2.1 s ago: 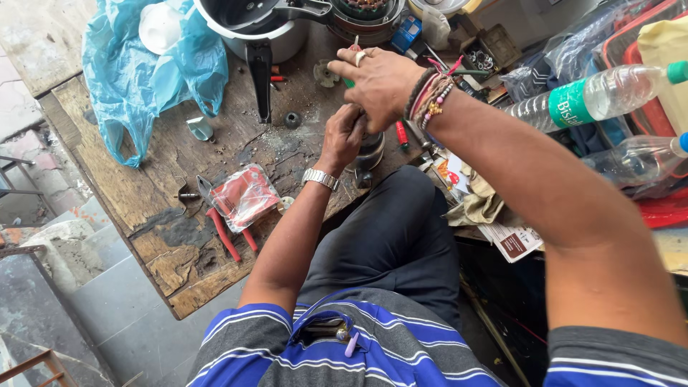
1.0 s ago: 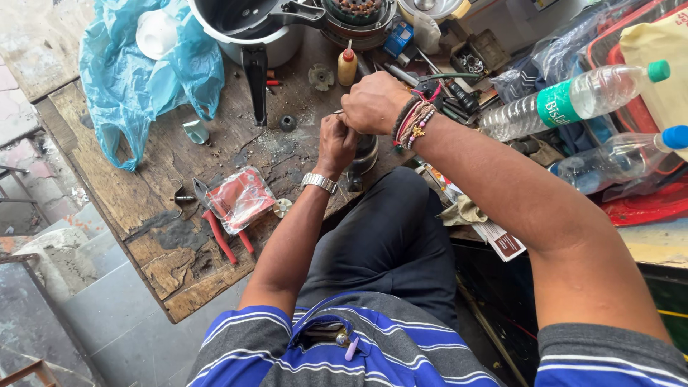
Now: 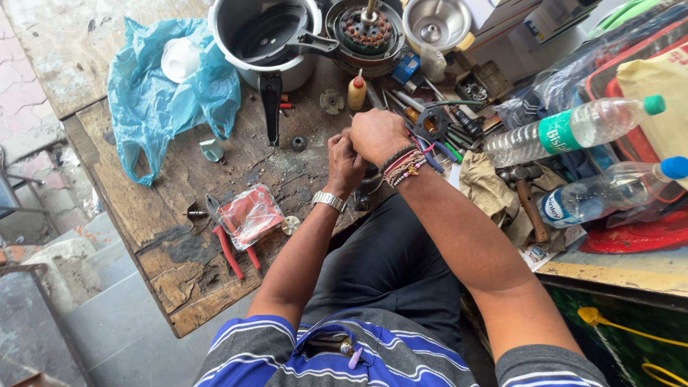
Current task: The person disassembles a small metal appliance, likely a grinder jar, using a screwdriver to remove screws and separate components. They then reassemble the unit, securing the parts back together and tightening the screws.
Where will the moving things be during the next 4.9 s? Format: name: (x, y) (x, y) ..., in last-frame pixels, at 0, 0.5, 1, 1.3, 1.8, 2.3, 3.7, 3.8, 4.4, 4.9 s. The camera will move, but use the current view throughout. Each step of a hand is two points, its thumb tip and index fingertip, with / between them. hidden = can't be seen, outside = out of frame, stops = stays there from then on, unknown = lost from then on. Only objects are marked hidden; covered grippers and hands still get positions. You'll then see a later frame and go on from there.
steel grinder jar with black base and handle: (367, 175) (369, 171) (368, 164) (367, 163) (362, 158) (344, 143) (368, 121) (369, 120) (374, 117) (375, 125)
metal screwdriver with green handle: (354, 132) (356, 130) (388, 143) (405, 150) (416, 150) (429, 132) (402, 165) stops
left hand: (367, 143)/(368, 140) (381, 158)/(367, 139) (382, 176)/(365, 137) (380, 179)/(359, 136) (374, 169)/(343, 127) (324, 132)/(349, 129) (333, 103)/(363, 102) (333, 100)/(366, 100) (329, 99)/(354, 100) (332, 94)/(360, 91)
right hand: (350, 133)/(366, 136) (357, 137)/(367, 134) (419, 121)/(418, 120) (407, 157)/(410, 153) (413, 153)/(420, 139) (417, 144)/(421, 125) (398, 168)/(399, 152) stops

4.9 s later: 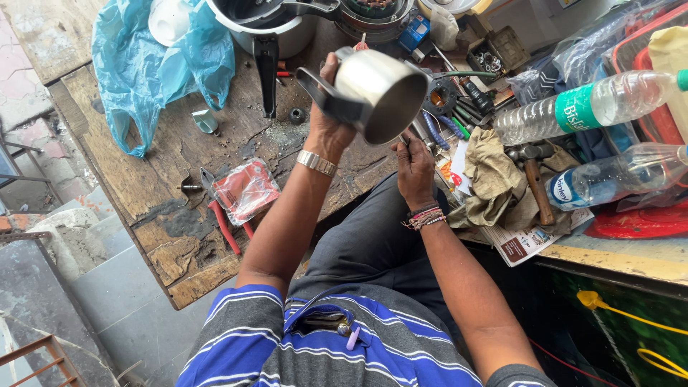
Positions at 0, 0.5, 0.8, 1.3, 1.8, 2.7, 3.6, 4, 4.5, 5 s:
steel grinder jar with black base and handle: (374, 95) (379, 85) (370, 84) (380, 88) (384, 96) (384, 104) (371, 138) (370, 142) (370, 147) (367, 149)
metal screwdriver with green handle: (406, 142) (409, 137) (455, 97) (429, 115) (426, 113) (423, 110) (367, 109) (362, 103) (356, 96) (361, 97)
left hand: (326, 58)/(359, 56) (407, 119)/(381, 67) (397, 120)/(382, 70) (401, 121)/(350, 58) (401, 125)/(344, 53) (397, 130)/(346, 56) (383, 149)/(352, 89) (381, 151)/(355, 93) (379, 149)/(367, 111) (377, 149)/(369, 116)
right hand: (400, 143)/(402, 129) (405, 140)/(407, 126) (463, 109)/(466, 97) (431, 128)/(427, 109) (429, 125)/(429, 107) (424, 124)/(426, 103) (369, 115)/(369, 117) (367, 127)/(365, 127) (372, 132)/(374, 128) (356, 126)/(359, 121)

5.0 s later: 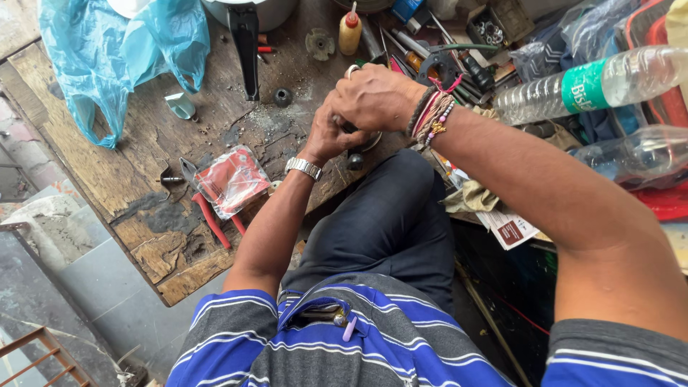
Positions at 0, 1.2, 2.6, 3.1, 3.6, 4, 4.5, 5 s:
steel grinder jar with black base and handle: (358, 133) (352, 131) (364, 108) (363, 115) (362, 107) (357, 104) (369, 105) (369, 105)
metal screwdriver with green handle: (350, 77) hidden (382, 100) hidden hidden hidden (390, 77) (384, 80)
left hand: (369, 133)/(359, 97) (363, 133)/(348, 72) (381, 122)/(357, 74) (381, 122)/(357, 76) (381, 121)/(358, 76) stops
right hand: (345, 110)/(349, 104) (356, 127)/(357, 124) (396, 101)/(384, 97) (375, 111)/(376, 107) (375, 105)/(376, 100) (375, 105)/(380, 97) (391, 63)/(390, 58) (393, 74)/(388, 77)

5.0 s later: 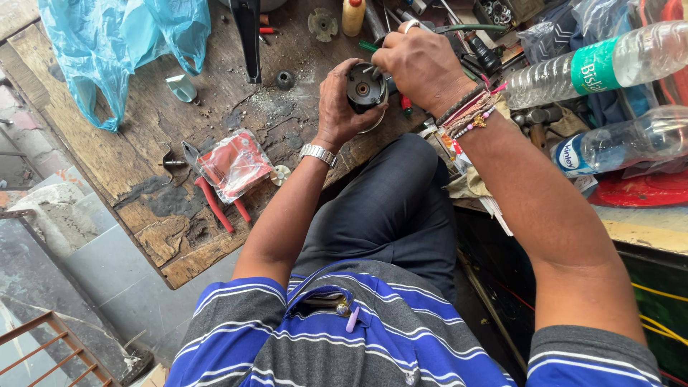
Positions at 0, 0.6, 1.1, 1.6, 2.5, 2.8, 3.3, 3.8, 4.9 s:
steel grinder jar with black base and handle: (365, 92) (365, 93) (368, 91) (368, 91) (366, 92) (360, 96) (368, 88) (372, 83) (363, 61)
metal screwdriver with green handle: (380, 67) (382, 66) (385, 66) (396, 37) (363, 52) (379, 64) (404, 84) (429, 104) (411, 116)
left hand: (384, 109)/(357, 61) (384, 106)/(357, 60) (385, 104)/(360, 60) (386, 106)/(360, 60) (385, 105)/(357, 58) (385, 107)/(354, 61) (388, 103)/(360, 56) (385, 104)/(360, 47) (321, 33)/(358, 32)
right hand: (388, 61)/(383, 63) (364, 60)/(381, 59) (393, 57)/(395, 49) (388, 70)/(392, 69) (360, 57)/(374, 58) (367, 52)/(372, 51) (372, 60)/(391, 47) (446, 79)/(441, 80) (413, 106)/(413, 104)

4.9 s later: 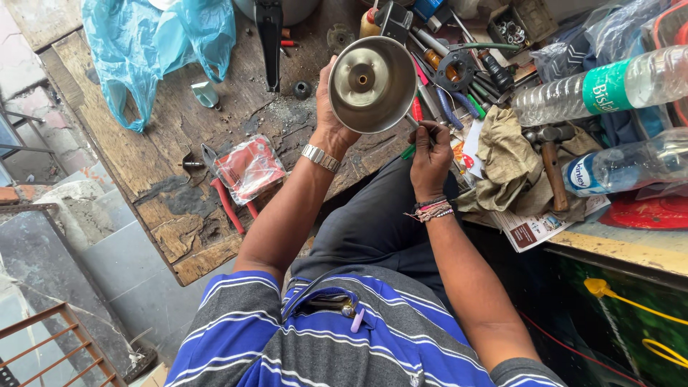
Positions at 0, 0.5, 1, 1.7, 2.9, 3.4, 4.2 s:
steel grinder jar with black base and handle: (372, 85) (376, 88) (380, 109) (379, 110) (380, 115) (383, 115) (369, 108)
metal screwdriver with green handle: (417, 138) (419, 131) (438, 78) (396, 59) (406, 107) (419, 94) hidden
left hand: (333, 59)/(368, 58) (328, 57)/(357, 58) (395, 125)/(369, 78) (393, 129)/(366, 76) (393, 133)/(369, 89) (395, 134)/(373, 90) (390, 129)/(364, 82)
right hand: (419, 129)/(419, 126) (414, 128)/(419, 119) (436, 90)/(435, 79) (398, 93)/(405, 90) (419, 108)/(409, 110) (409, 125)/(405, 122) (372, 90)/(385, 98)

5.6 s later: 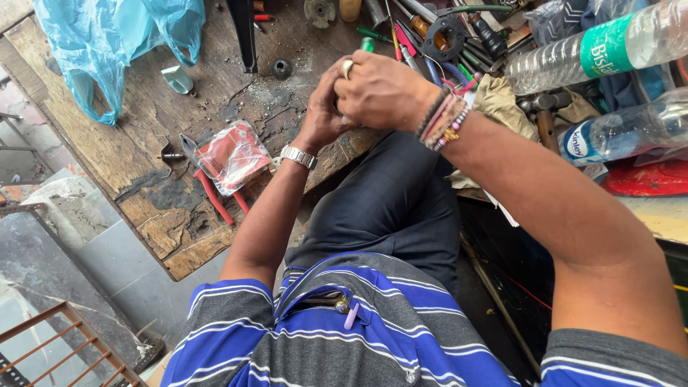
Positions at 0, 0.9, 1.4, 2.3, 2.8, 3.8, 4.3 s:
steel grinder jar with black base and handle: (346, 102) (363, 91) (363, 95) (363, 90) (363, 86) (371, 64) (318, 78)
metal screwdriver with green handle: (362, 62) (360, 58) (375, 50) (402, 34) (398, 22) outside (424, 53)
left hand: (372, 122)/(350, 61) (374, 113)/(356, 55) (373, 113)/(351, 54) (373, 113)/(354, 57) (378, 109)/(354, 57) (385, 91)/(356, 37) (269, 68)/(308, 58)
right hand: (352, 108)/(360, 102) (366, 60)/(360, 61) (356, 58)/(362, 59) (391, 69)/(396, 68) (371, 67)/(379, 59) (386, 2)/outside (436, 61)/(429, 42)

